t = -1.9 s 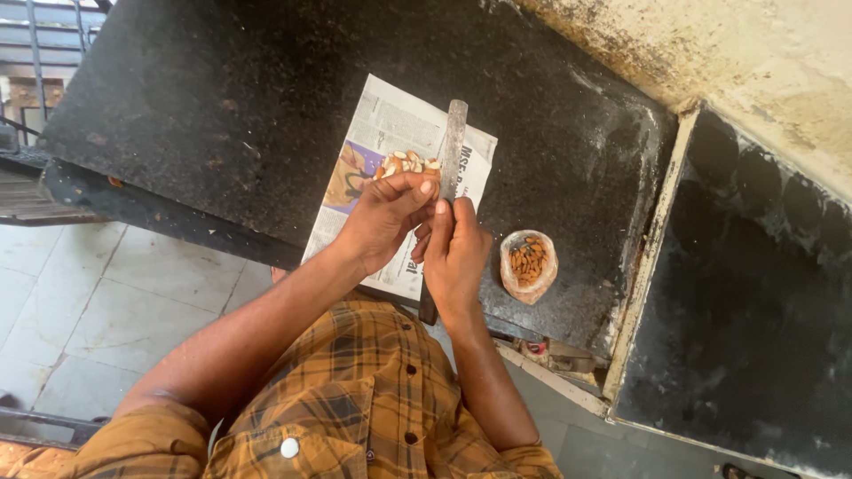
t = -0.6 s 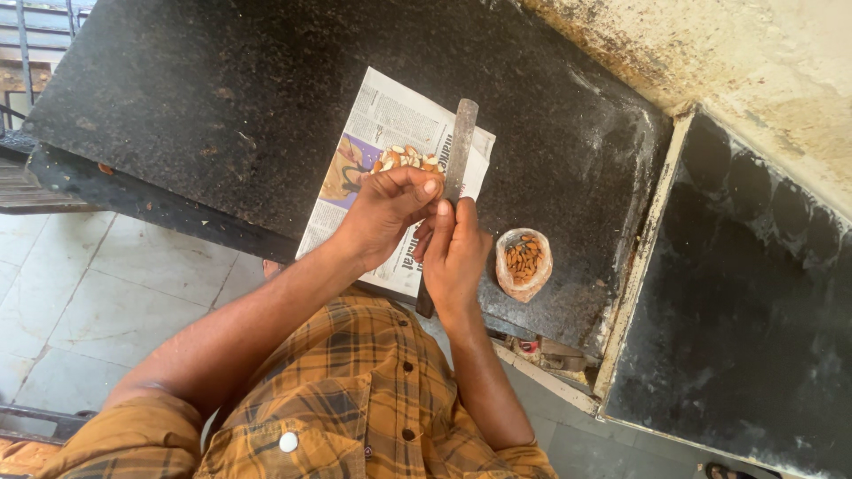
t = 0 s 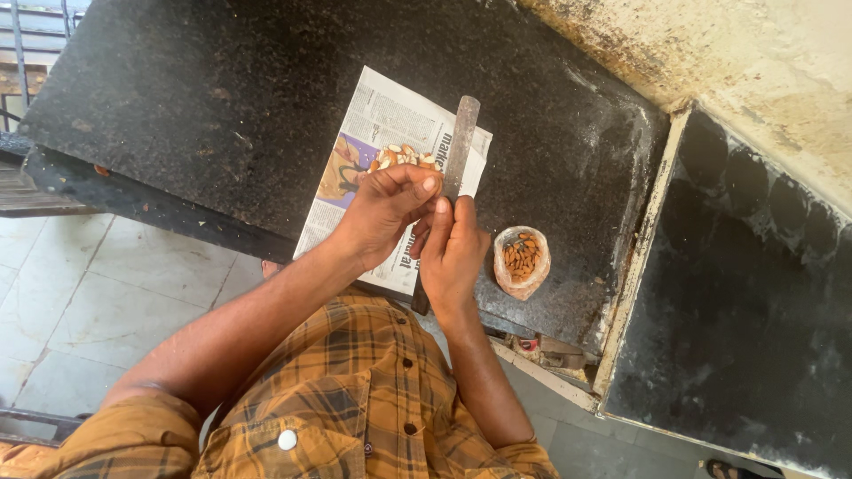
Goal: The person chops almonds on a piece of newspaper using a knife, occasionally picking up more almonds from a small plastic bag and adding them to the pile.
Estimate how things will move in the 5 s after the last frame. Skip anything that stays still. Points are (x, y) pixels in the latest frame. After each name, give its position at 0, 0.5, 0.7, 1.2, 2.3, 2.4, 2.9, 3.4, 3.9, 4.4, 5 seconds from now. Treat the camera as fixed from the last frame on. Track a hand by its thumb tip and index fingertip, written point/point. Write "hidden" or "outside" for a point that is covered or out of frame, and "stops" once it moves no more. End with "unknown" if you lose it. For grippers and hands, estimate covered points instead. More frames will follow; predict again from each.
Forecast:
long knife with black handle: (447, 198) (449, 204) (447, 206) (432, 204) (521, 292) (540, 301) (559, 348) (544, 332) (493, 270) (425, 240) (426, 239)
left hand: (428, 180)/(437, 185) (432, 187)/(438, 195) (433, 187)/(439, 196) (431, 187)/(431, 197) (466, 186)/(471, 186) (496, 223)/(501, 222) (517, 252)/(527, 246) (520, 245)/(525, 243) (451, 237)/(457, 234) (382, 202)/(389, 204) (389, 202)/(397, 208)
right hand: (439, 200)/(435, 220) (440, 204)/(435, 222) (440, 204)/(431, 218) (433, 198)/(414, 205) (523, 274)/(518, 275) (543, 285)/(536, 289) (566, 330)/(558, 335) (547, 317)/(540, 321) (497, 253)/(483, 262) (423, 224)/(410, 224) (427, 229)/(418, 241)

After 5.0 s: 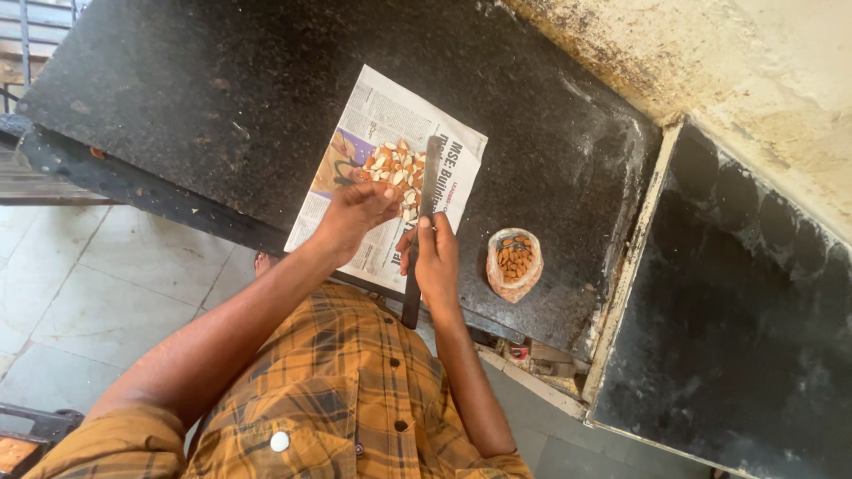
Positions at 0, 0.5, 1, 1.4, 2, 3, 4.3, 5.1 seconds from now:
long knife with black handle: (423, 228) (438, 205) (452, 206) (452, 209) (456, 215) (432, 208) (545, 310) (548, 313)
almond: (397, 194) (429, 194) (440, 197) (442, 197) (445, 207) (435, 190) hidden hidden
left hand: (389, 190)/(396, 197) (422, 190)/(433, 200) (433, 195)/(445, 202) (434, 196)/(447, 203) (441, 205)/(445, 211) (427, 192)/(431, 199) (511, 242)/(525, 241) (532, 239)/(531, 236)
right hand: (425, 217)/(416, 229) (431, 205)/(428, 220) (444, 208)/(437, 225) (443, 211)/(440, 228) (447, 217)/(436, 230) (431, 201)/(419, 207) (546, 295)/(540, 301) (551, 296)/(546, 304)

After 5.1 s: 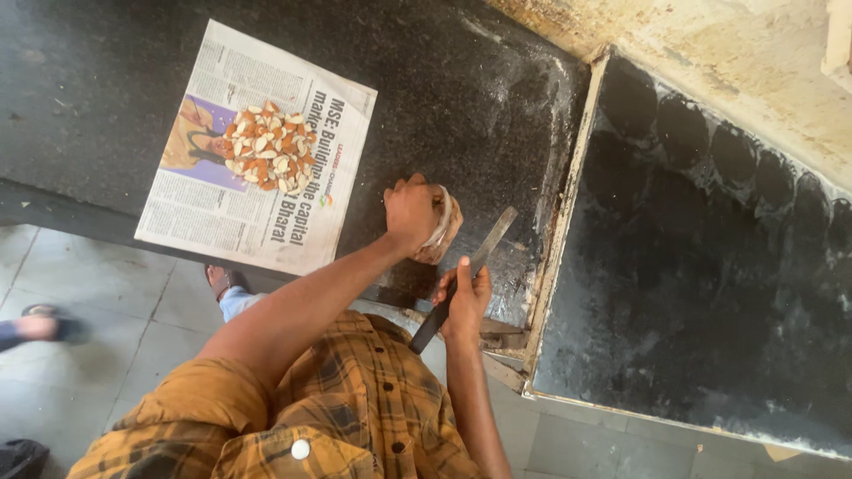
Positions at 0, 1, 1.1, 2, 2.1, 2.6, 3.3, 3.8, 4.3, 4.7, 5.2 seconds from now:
long knife with black handle: (466, 277) (403, 232) (381, 230) (265, 170) (267, 164) (267, 165) (274, 172) (280, 176) (276, 171) (280, 175) (290, 190)
almond: hidden hidden hidden (254, 156) (253, 148) (254, 148) (260, 158) (270, 158) (272, 155) (277, 159) (294, 166)
left hand: (443, 203)/(443, 199) (377, 241)/(387, 232) (352, 239)/(363, 233) (240, 146)/(256, 154) (239, 145)/(255, 151) (242, 144)/(261, 152) (248, 152)/(262, 162) (257, 151)/(271, 162) (263, 153)/(273, 157) (273, 158)/(279, 164) (289, 165)/(289, 168)
right hand: (466, 259)/(463, 268) (374, 234)/(384, 230) (352, 236)/(363, 226) (255, 167)/(258, 186) (253, 167)/(259, 187) (256, 167)/(266, 192) (260, 171)/(268, 192) (264, 169)/(268, 191) (266, 164)/(272, 185) (268, 167)/(269, 182) (282, 172)/(276, 186)

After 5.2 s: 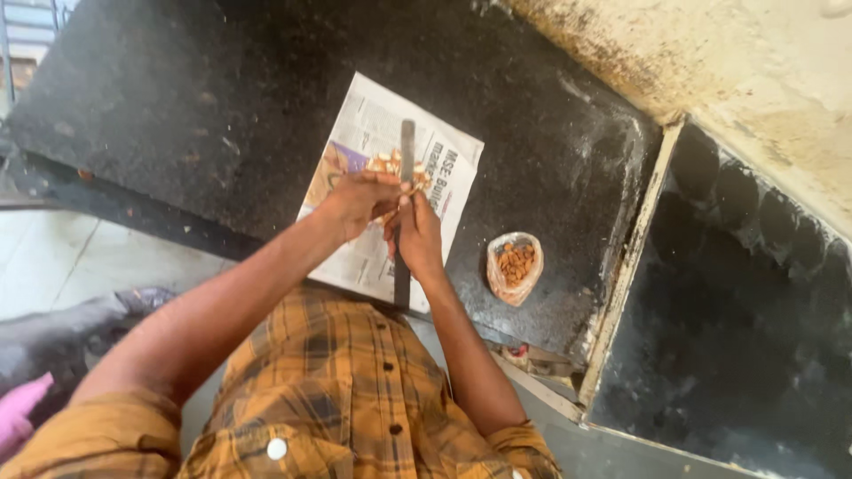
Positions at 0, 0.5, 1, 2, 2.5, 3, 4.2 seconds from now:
long knife with black handle: (405, 212) (443, 211) (460, 255) (514, 305) (536, 318) (542, 312) (395, 234)
left hand: (404, 187)/(402, 189) (392, 182)/(392, 180) (383, 196)/(388, 199) (503, 236)/(516, 233) (522, 238)/(523, 236) (515, 248)/(517, 243) (350, 197)/(348, 199)
right hand: (402, 194)/(391, 205) (426, 200)/(433, 208) (452, 236)/(455, 248) (519, 286)/(513, 292) (538, 300)/(532, 308) (543, 295)/(536, 300) (392, 219)/(384, 229)

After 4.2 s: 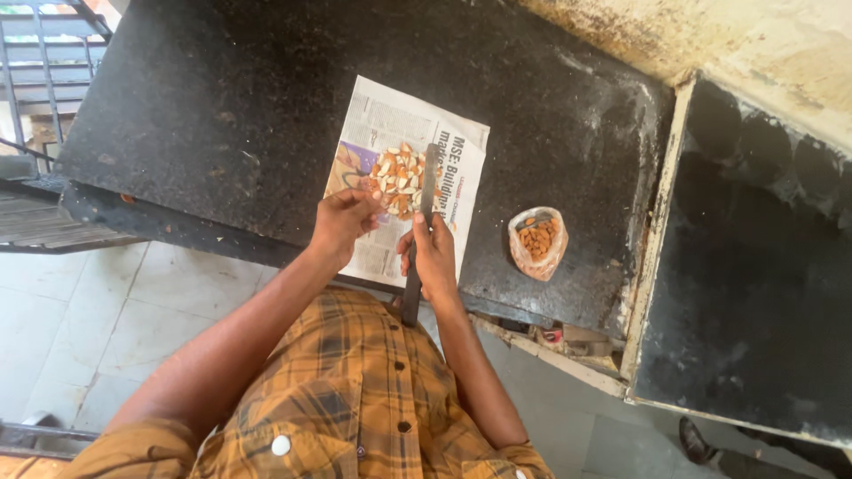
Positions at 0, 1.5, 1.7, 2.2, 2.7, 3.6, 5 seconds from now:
long knife with black handle: (423, 230) (413, 203) (416, 200) (421, 195) (424, 193) (435, 191) (425, 198)
almond: (382, 200) (405, 193) (405, 190) (410, 185) (415, 183) (428, 185) (416, 180)
left hand: (377, 201)/(375, 203) (398, 187)/(403, 194) (398, 184)/(402, 190) (403, 180)/(409, 192) (408, 178)/(414, 189) (421, 182)/(430, 188) (410, 184)/(411, 182)
right hand: (418, 216)/(412, 227) (403, 202)/(406, 215) (410, 198)/(406, 211) (416, 193)/(412, 209) (418, 192)/(415, 208) (432, 190)/(423, 206) (437, 181)/(418, 193)

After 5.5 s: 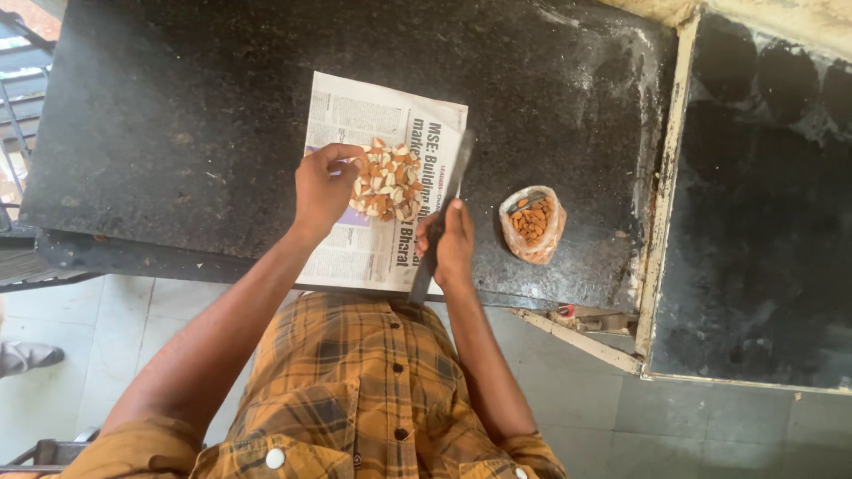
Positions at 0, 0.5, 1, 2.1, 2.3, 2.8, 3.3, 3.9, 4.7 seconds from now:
long knife with black handle: (443, 216) (523, 272) (575, 301) (468, 259) stops
left hand: (352, 171)/(360, 158) (477, 220)/(480, 214) (497, 221)/(509, 214) (446, 242)/(451, 244) stops
right hand: (458, 202)/(438, 213) (547, 261)/(519, 269) (597, 290)/(569, 296) (468, 258)/(463, 273) (461, 258)/(462, 273) (457, 262)/(461, 276) (463, 265)/(462, 282) (460, 266)/(460, 283) (457, 261)/(453, 276)

